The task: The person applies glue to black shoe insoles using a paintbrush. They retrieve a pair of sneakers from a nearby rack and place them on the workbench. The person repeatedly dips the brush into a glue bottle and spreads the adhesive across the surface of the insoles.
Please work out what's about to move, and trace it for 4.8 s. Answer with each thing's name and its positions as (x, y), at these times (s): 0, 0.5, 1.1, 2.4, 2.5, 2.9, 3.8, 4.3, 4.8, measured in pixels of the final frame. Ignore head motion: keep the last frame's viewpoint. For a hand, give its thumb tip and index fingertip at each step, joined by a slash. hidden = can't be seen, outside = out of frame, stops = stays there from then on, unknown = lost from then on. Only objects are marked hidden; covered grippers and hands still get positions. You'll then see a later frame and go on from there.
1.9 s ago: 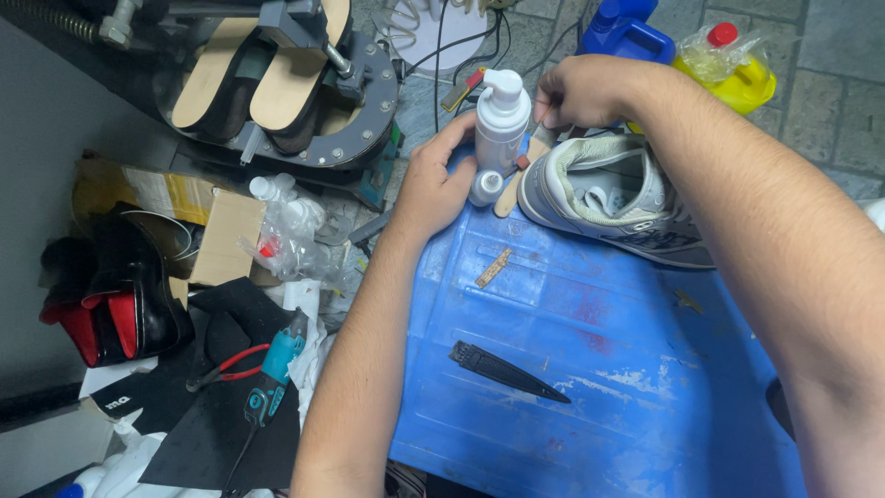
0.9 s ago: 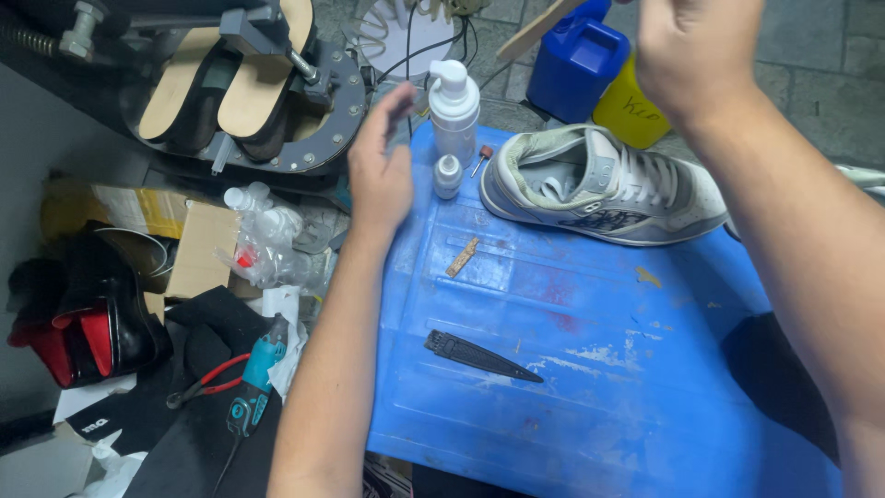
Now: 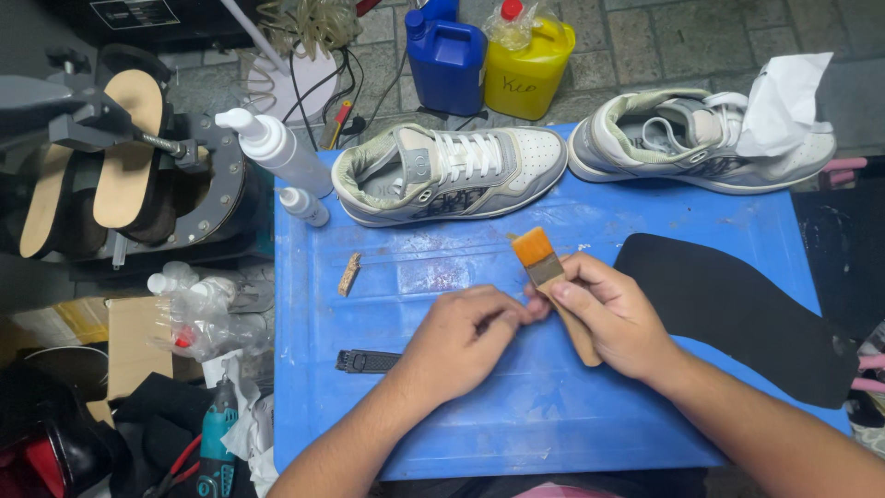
wooden paintbrush with orange bristles: (557, 296) (536, 323) (543, 300) (644, 279) (679, 273) (704, 288) (785, 297) (794, 264) (772, 279)
black insole: (733, 315) (733, 315) (733, 315) (733, 315) (733, 315) (657, 273) (781, 365) (809, 364) (714, 370)
left hand: (512, 313)/(520, 315) (471, 262)/(488, 279) (489, 284)/(500, 271) outside outside (107, 89)/(75, 75) (595, 241)/(585, 197) (591, 238)/(587, 194) (586, 282)/(563, 292)
right hand: (558, 292)/(540, 294) (538, 326)/(522, 323) (539, 319)/(543, 284) (609, 278)/(625, 269) (655, 285)/(673, 290) (660, 333)/(718, 317) (757, 326)/(783, 338) (750, 297)/(782, 263) (719, 300)/(755, 313)

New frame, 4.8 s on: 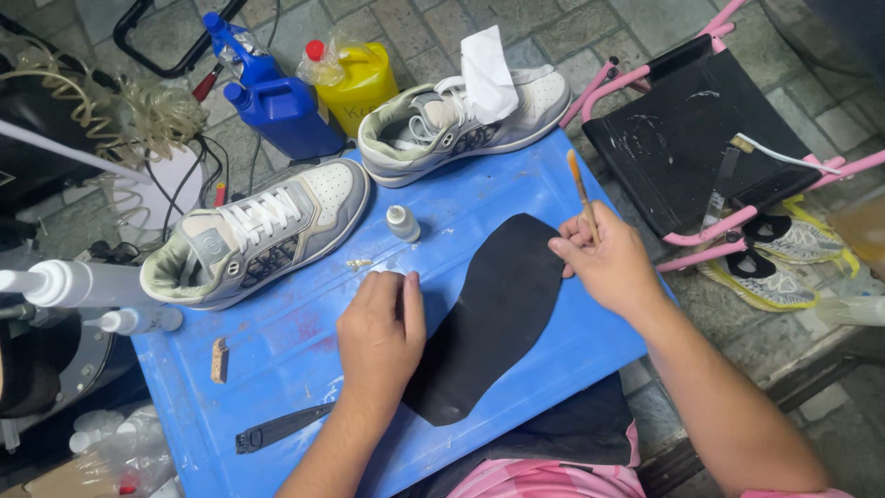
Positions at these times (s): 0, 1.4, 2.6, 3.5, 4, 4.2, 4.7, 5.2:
wooden paintbrush with orange bristles: (586, 206) hidden hidden (575, 220) stops
black insole: (487, 318) (247, 442) outside (322, 442) (317, 432) (343, 412) (380, 386) (447, 323)
left hand: (416, 277)/(403, 294) (417, 443)/(359, 377) (126, 454)/(182, 417) (312, 391)/(172, 384) (323, 412)/(191, 379) (161, 471)/(147, 380) (344, 419)/(351, 386) (399, 372)/(376, 329)
right hand: (554, 241)/(583, 240) (385, 385)/(338, 347) outside (396, 377)/(360, 410) (402, 373)/(356, 405) (439, 371)/(391, 391) (485, 333)/(490, 268) (548, 289)/(558, 248)

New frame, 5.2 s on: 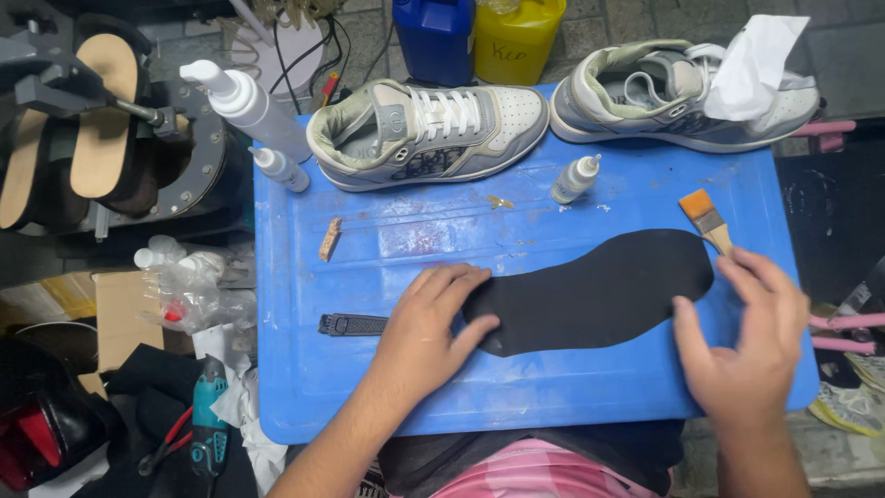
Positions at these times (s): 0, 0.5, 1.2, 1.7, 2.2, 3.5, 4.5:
wooden paintbrush with orange bristles: (722, 242) (722, 242) (738, 233) (645, 285) (597, 282) (563, 340) (529, 285)
black insole: (588, 296) (568, 294) (570, 291) (553, 293) (555, 294) (624, 284) (624, 284)
left hand: (490, 326)/(482, 275) (500, 355)/(484, 301) (528, 358)/(521, 288) (500, 362)/(511, 306) (502, 364)/(511, 314) (421, 368)/(424, 344) (81, 454)/(79, 451)
right hand: (675, 302)/(713, 263) (572, 311)/(595, 249) (748, 258)/(768, 234) (660, 281)/(675, 257) (602, 287)/(610, 272) (567, 340)/(565, 321) (523, 254)/(519, 254)

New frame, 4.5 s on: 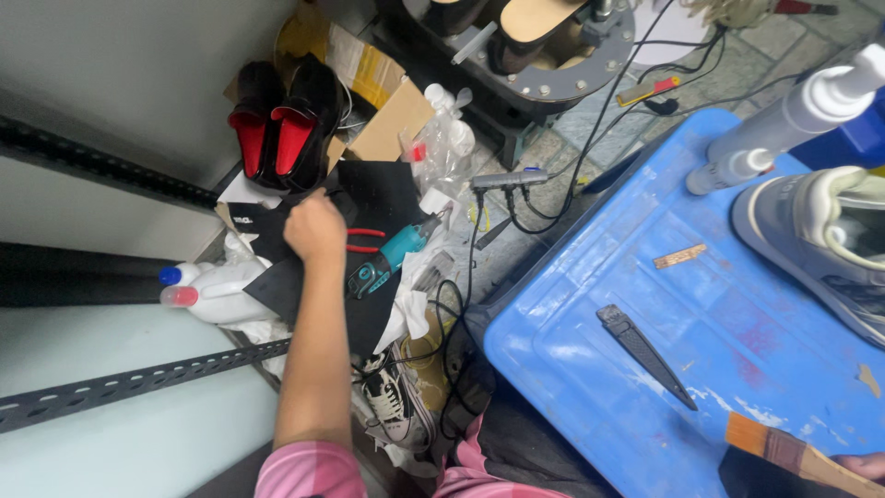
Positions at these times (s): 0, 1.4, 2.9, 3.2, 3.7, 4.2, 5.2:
wooden paintbrush with orange bristles: (816, 465) outside outside outside outside outside outside
black insole: (774, 477) (754, 483) outside outside outside (749, 494) (744, 492)
black insole: (336, 221) (734, 446) (794, 454) (820, 470) (819, 462) stops
left hand: (327, 194)/(324, 190) (852, 484)/outside outside outside outside outside outside
right hand: (868, 447)/(863, 443) outside outside outside outside outside outside

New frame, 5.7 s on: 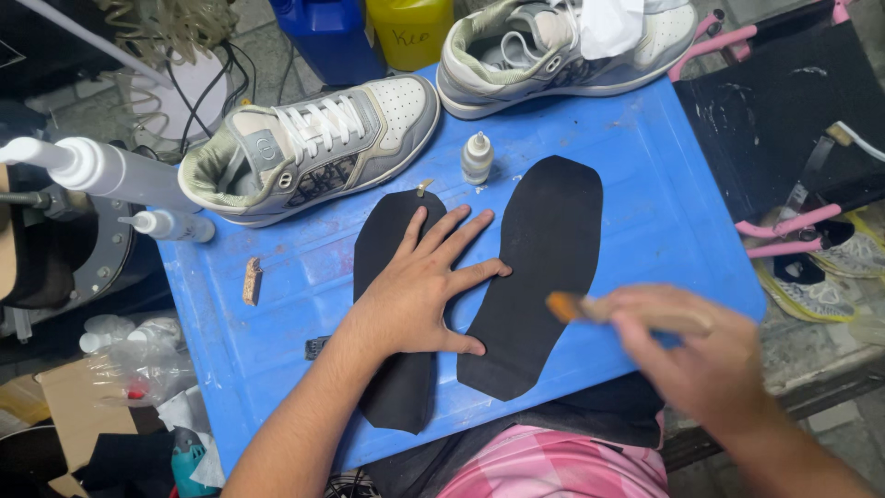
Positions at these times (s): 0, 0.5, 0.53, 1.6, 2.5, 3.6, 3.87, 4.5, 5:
wooden paintbrush with orange bristles: (626, 314) (565, 285) (565, 270) (602, 203) (620, 279) (616, 202) (569, 374) (594, 318) (547, 270)
black insole: (535, 277) (537, 282) (538, 282) (541, 293) (541, 292) (543, 290) (547, 280) (536, 273) (570, 215)
left hand: (470, 359)/(504, 270) (472, 362)/(503, 310) (473, 362)/(502, 317) (476, 350)/(492, 346) (477, 349)/(492, 345) (479, 353)/(492, 342) (479, 345)/(472, 328) (478, 347)/(455, 318) (493, 327)/(464, 303)
right hand: (599, 331)/(596, 324) (583, 265)/(579, 259) (576, 263)/(571, 257) (617, 195)/(617, 188) (646, 252)/(640, 247) (630, 193)/(626, 185) (583, 356)/(580, 341) (584, 330)/(588, 331) (551, 267)/(552, 263)

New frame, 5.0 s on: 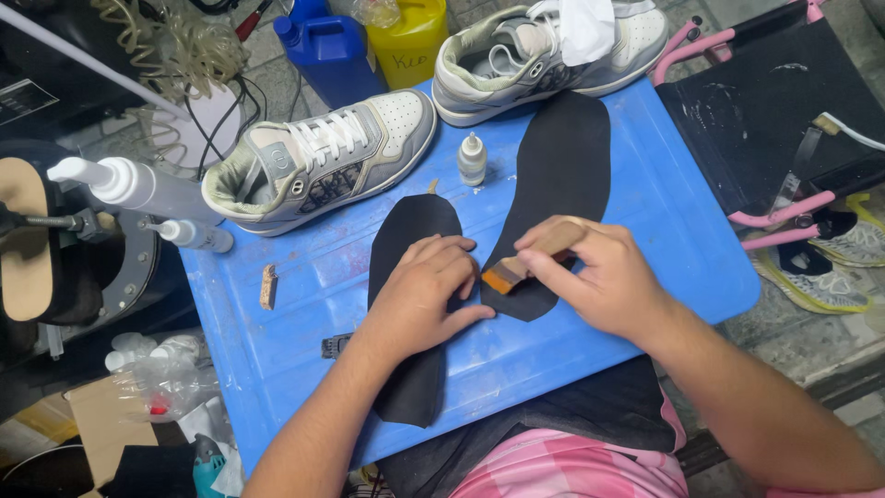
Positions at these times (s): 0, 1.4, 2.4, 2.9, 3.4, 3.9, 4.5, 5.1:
wooden paintbrush with orange bristles: (532, 256) (714, 101) (635, 211) (467, 246) (723, 190) (603, 171) (569, 247) (553, 282)
black insole: (553, 205) (556, 223) (526, 299) (344, 311) (338, 290) stops
black insole: (413, 310) (413, 310) (324, 332) (243, 336) (507, 295) (520, 285) (531, 280) (569, 207)
left hand: (487, 316)/(457, 293) (469, 302)/(461, 286) (284, 292)/(293, 288) (186, 319)/(193, 303) (492, 260)/(477, 238) (530, 338)/(526, 307) (523, 337)/(505, 336) (486, 295)/(499, 262)
right hand: (535, 253)/(537, 249) (700, 105)/(696, 105) (602, 234)/(643, 230) (433, 265)/(470, 256) (696, 173)/(676, 168) (591, 180)/(586, 177) (575, 227)/(572, 236) (558, 302)/(541, 273)

